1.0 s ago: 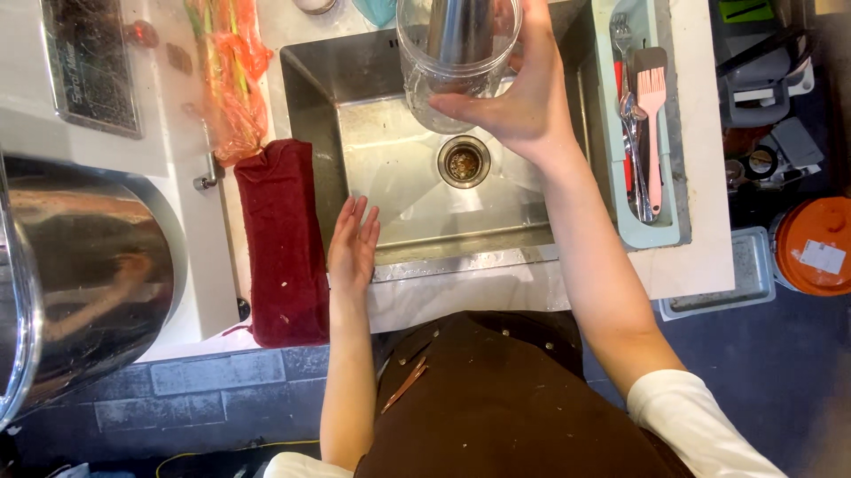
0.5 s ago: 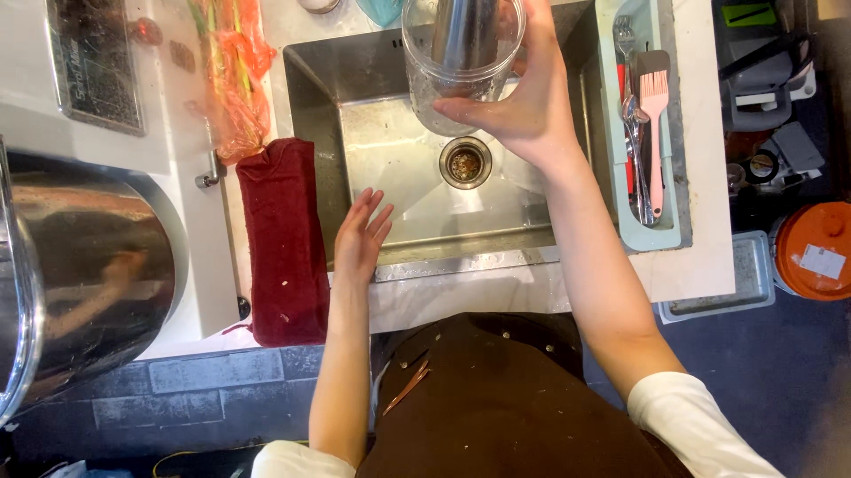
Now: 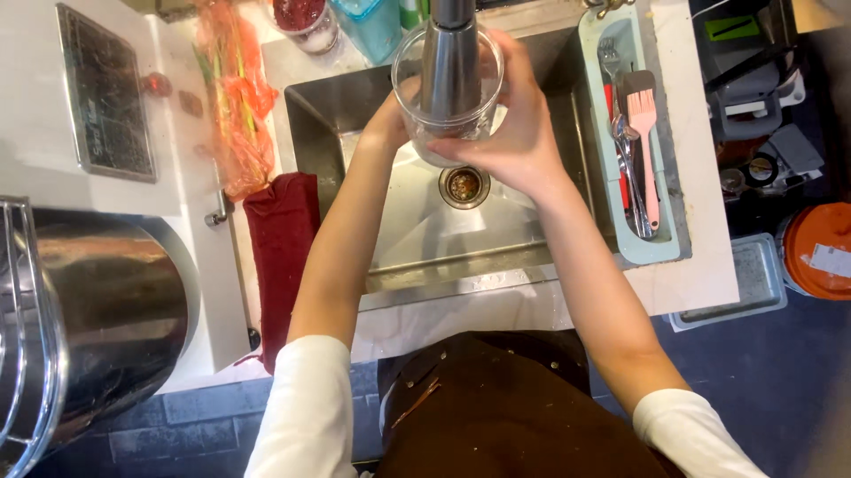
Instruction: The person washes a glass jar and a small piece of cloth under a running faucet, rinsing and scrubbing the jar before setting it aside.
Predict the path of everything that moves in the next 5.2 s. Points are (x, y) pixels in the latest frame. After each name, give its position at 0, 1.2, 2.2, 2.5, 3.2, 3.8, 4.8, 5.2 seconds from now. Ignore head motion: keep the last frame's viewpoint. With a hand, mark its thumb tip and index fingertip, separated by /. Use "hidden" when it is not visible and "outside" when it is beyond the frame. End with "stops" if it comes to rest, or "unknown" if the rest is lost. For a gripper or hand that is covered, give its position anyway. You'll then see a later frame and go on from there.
clear jar: (449, 100) (367, 123) (506, 119) (494, 119) (524, 147) (562, 199) (529, 164) (517, 152)
left hand: (441, 70)/(463, 76) (376, 255)/(381, 240) (396, 259)/(402, 245) (396, 259)/(402, 245) (405, 259)/(413, 246) (409, 261)/(417, 251) (407, 261)/(414, 251) (413, 258)/(420, 247)
right hand: (435, 146)/(482, 37) (360, 149)/(374, 82) (485, 134)/(534, 88) (463, 111)/(507, 69) (504, 144)/(560, 132) (599, 183)/(577, 210) (546, 143)/(538, 161) (500, 144)/(521, 120)

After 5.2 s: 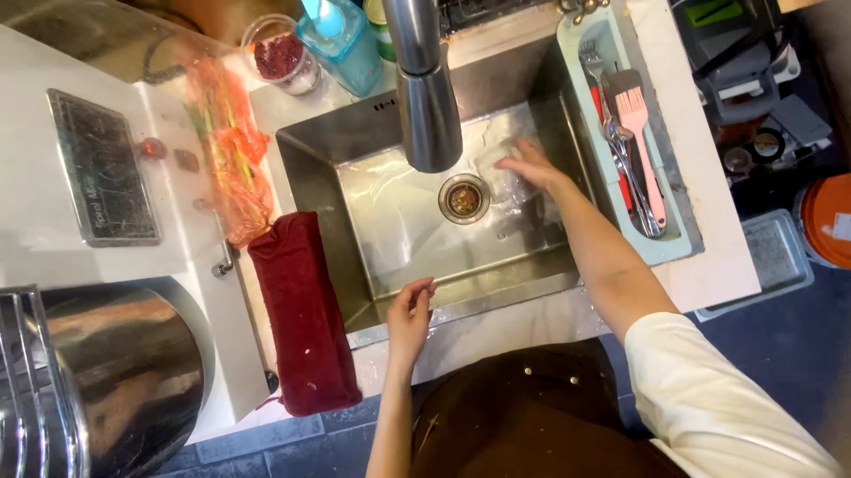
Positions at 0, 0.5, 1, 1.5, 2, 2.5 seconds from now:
clear jar: (515, 170) (502, 183) (477, 198) (539, 128) stops
left hand: (424, 292)/(429, 280) (434, 294)/(437, 282) (432, 290)/(436, 278) (385, 266)/(388, 255) (459, 230)/(464, 212) (459, 224)/(461, 218)
right hand: (496, 165)/(515, 137) (482, 176)/(499, 139) (473, 180)/(464, 192) (516, 142)/(573, 104) (531, 237)/(533, 219) (538, 232)/(541, 220)

